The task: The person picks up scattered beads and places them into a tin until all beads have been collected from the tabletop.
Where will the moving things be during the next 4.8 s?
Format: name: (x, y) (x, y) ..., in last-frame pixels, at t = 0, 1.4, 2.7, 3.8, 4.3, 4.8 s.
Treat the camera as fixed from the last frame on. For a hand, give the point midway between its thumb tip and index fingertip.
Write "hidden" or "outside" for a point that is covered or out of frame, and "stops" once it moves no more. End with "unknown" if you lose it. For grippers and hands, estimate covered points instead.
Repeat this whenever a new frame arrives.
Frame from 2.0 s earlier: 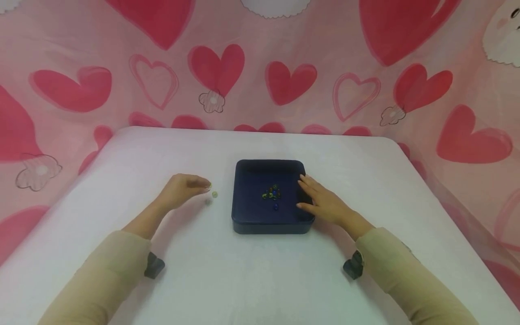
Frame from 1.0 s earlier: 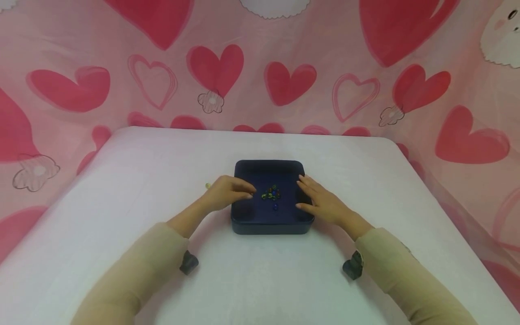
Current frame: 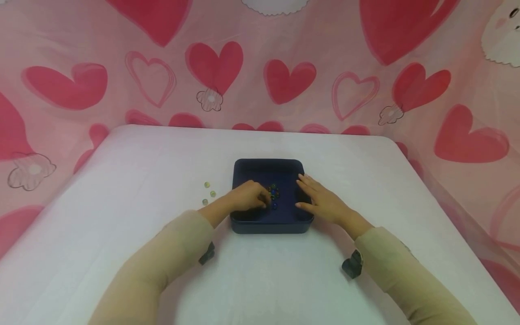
yellow-green glass bead: (207, 184) (207, 184) (207, 184) (205, 178) (217, 176) (243, 180)
left hand: (268, 207) (248, 184) (208, 183) (202, 177) (218, 175) (242, 180)

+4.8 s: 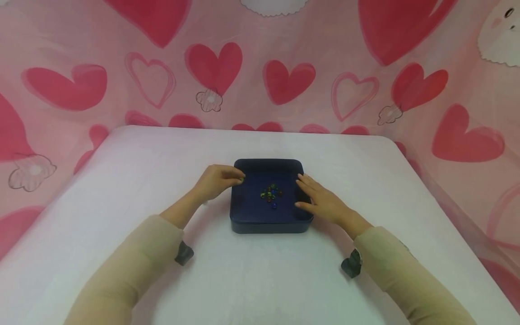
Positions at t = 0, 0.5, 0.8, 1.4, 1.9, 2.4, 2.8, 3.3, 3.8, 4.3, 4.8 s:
yellow-green glass bead: (242, 180) (261, 189) (266, 197) hidden hidden hidden hidden hidden hidden hidden hidden
left hand: (242, 180) (260, 190) (265, 199) (264, 209) (264, 207) (247, 188) (228, 184) (211, 191) (204, 199) stops

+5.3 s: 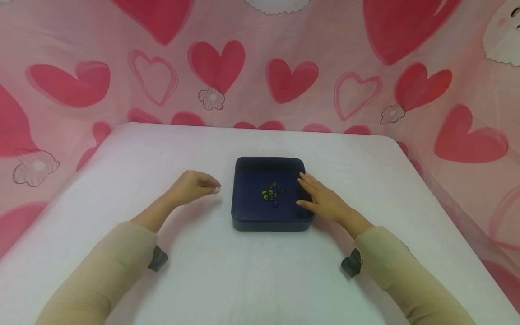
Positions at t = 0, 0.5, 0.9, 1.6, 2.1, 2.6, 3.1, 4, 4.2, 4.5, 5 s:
gray-blue glass bead: (217, 190) (243, 190) (260, 195) hidden hidden hidden hidden hidden hidden hidden hidden
left hand: (217, 190) (242, 191) (260, 198) (268, 209) (267, 211) (267, 209) (253, 186) (217, 186) (215, 188) stops

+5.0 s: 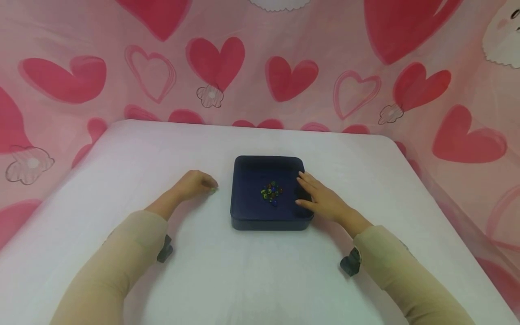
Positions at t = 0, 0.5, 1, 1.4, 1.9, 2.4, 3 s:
yellow-green glass bead: (214, 189) (218, 185) (237, 181) (252, 186) (264, 195) hidden hidden
left hand: (213, 188) (217, 185) (237, 182) (252, 187) (262, 198) (263, 203) unknown

